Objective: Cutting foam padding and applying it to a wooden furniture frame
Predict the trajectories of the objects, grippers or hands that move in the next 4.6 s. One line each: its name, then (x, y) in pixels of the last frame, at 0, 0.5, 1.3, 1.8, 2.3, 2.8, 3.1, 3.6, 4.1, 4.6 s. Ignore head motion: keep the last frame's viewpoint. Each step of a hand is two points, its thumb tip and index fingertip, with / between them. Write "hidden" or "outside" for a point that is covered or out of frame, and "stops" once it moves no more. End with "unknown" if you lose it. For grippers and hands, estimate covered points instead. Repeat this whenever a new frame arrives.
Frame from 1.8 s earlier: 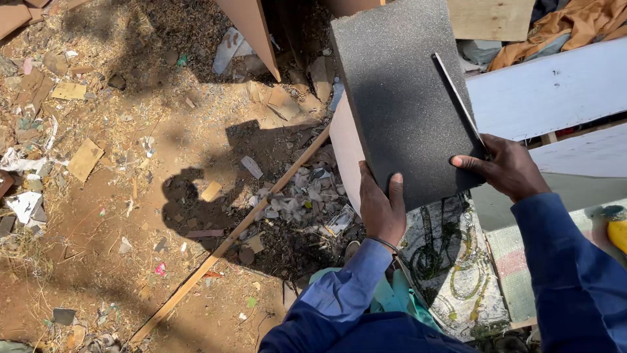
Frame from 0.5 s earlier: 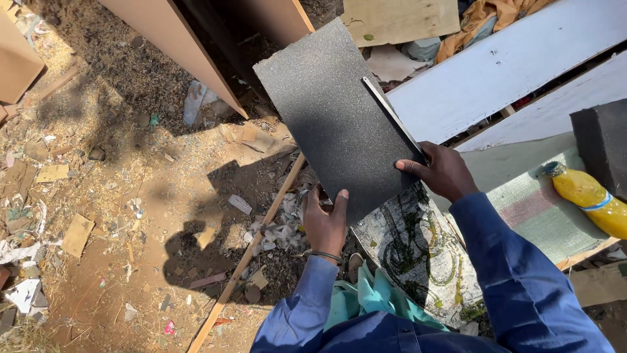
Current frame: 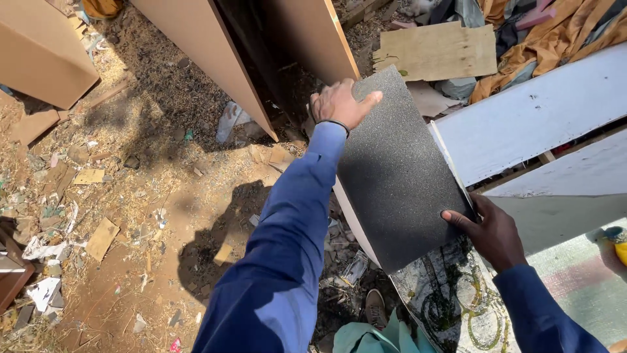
hacksaw blade knife with wrapped handle: (455, 172) (452, 169) (466, 175) (443, 153) (451, 152) (468, 221) outside (564, 320) (450, 258) (427, 194)
yellow plastic glue bottle: (621, 251) (621, 251) (621, 251) (621, 251) (621, 251) (621, 251) (621, 251) (621, 251) (621, 251) outside
left hand: (382, 92)/(353, 84) (387, 105)/(353, 94) (395, 121)/(352, 100) (392, 123)/(373, 90) (415, 193)/(406, 157) (424, 193)/(411, 157) (449, 222)/(418, 182) (445, 221)/(417, 181) (468, 258)/(476, 265) (450, 204)/(429, 186)
right hand: (446, 213)/(457, 195) (435, 209)/(452, 199) (452, 215)/(469, 199) (427, 171)/(421, 193) (432, 172)/(427, 194) (449, 236)/(443, 242) outside outside (461, 324)/(449, 320) outside

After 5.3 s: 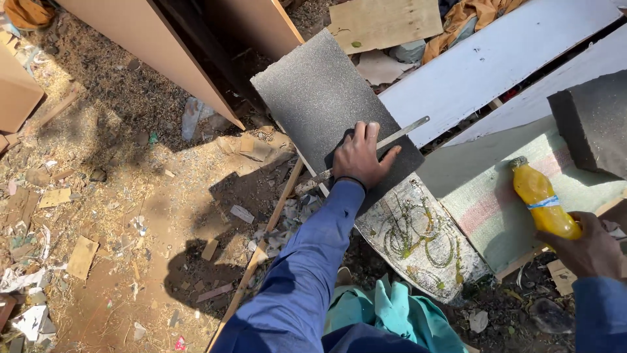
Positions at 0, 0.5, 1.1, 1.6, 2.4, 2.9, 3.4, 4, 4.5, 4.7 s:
yellow plastic glue bottle: (544, 202) (531, 252) (464, 204) (492, 205) (474, 217) (432, 223) (415, 238) (449, 213) (453, 237) (453, 194)
left hand: (398, 147)/(374, 133) (397, 148)/(376, 132) (407, 163)/(379, 131) (410, 163)/(380, 131) (403, 167)/(379, 132) (407, 168)/(381, 134) stops
right hand: (536, 230)/(572, 216) (546, 269)/(592, 259) (483, 215)/(499, 203) (490, 200)/(503, 198) (481, 209)/(486, 215) (438, 217)/(441, 217) (414, 232)/(425, 232) (429, 206)/(465, 207) (430, 231)/(468, 227) (425, 187)/(461, 183)

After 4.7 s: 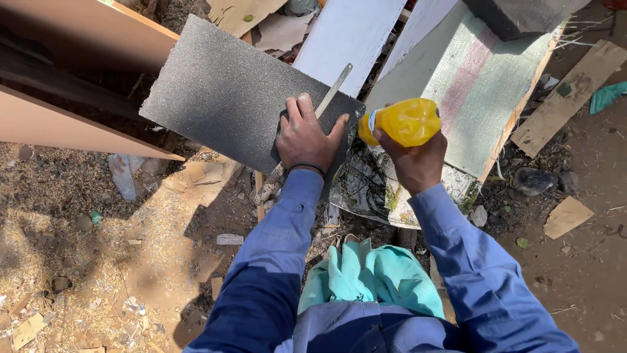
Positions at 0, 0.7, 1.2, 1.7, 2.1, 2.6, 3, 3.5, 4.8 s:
yellow plastic glue bottle: (402, 124) (418, 142) (485, 225) (532, 238) (525, 244) (395, 203) (508, 118) (494, 71) (495, 75)
worn dark grey foam piece with a slit: (524, 14) (524, 14) (524, 14) (524, 14) (524, 14) (524, 14) (524, 14) (524, 14) outside
right hand: (373, 132)/(404, 110) (395, 155)/(406, 132) (464, 231)/(475, 209) (511, 235)/(534, 223) (505, 242)/(529, 235) (368, 212)/(392, 187) (542, 103)/(510, 118) (526, 60)/(481, 99) outside

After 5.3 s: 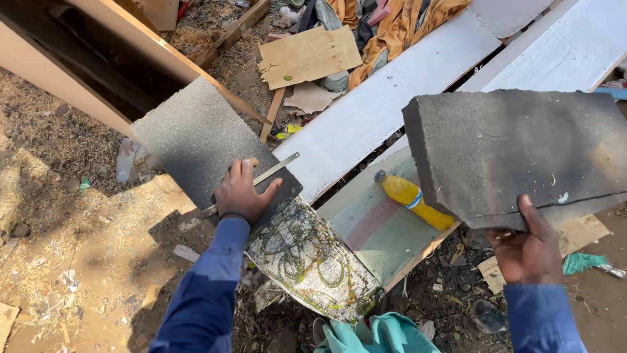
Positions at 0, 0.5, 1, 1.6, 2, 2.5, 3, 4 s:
hacksaw blade knife with wrapped handle: (253, 182) (239, 311) (184, 301) (191, 276) (262, 323) (267, 324) (271, 347) (278, 308)
worn dark grey foam piece with a slit: (519, 155) outside outside outside outside outside outside outside
left hand: (278, 179)/(254, 165) (247, 317)/(253, 288) (208, 332)/(225, 279) (213, 267)/(214, 258) (278, 329)/(278, 319) (279, 339)/(274, 324) (288, 349)/(290, 346) (293, 305)/(285, 303)
right hand: (518, 199)/(515, 199) (368, 315)/(401, 336) (459, 334)/(481, 329) (365, 296)/(389, 271) (360, 280)/(388, 281) (368, 291)/(396, 307) (351, 294)/(377, 274) (315, 258)/(340, 232)

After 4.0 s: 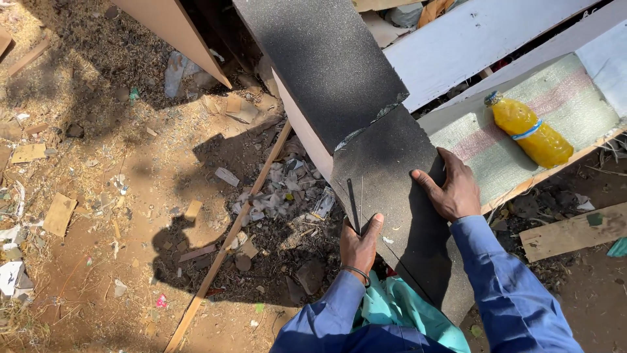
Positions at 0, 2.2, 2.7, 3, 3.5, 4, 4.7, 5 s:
hacksaw blade knife with wrapped handle: (361, 218) (320, 187) (320, 182) (321, 177) (325, 186) (328, 171) stops
left hand: (381, 214)/(364, 215) (345, 185)/(335, 188) (349, 176)/(338, 186) (346, 173)/(336, 180) (350, 170)/(336, 174) (347, 167)/(329, 168) stops

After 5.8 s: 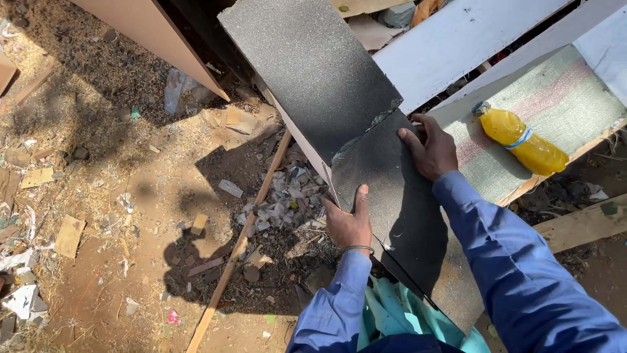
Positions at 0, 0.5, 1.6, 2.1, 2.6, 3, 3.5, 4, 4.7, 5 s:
hacksaw blade knife with wrapped handle: (332, 191) (334, 199) (341, 212) (372, 170) (381, 163) (336, 177) (335, 177) (358, 178) (349, 194) (357, 210)
left hand: (364, 191)/(331, 196) (362, 193)/(330, 197) (305, 225)/(307, 208) (337, 192)/(332, 187) (334, 194)/(329, 189) (333, 197)/(332, 194) (331, 196)/(328, 196) (325, 198)/(332, 196) (331, 193)/(335, 198) (333, 192)/(336, 197)
right hand: (401, 130)/(416, 116) (425, 213)/(463, 175) (383, 247)/(377, 220) (406, 181)/(394, 163) (414, 169)/(406, 150) (347, 181)/(342, 166) (345, 174)/(341, 169) (371, 174)/(362, 170) (363, 194)/(357, 186) (372, 209)/(365, 202)

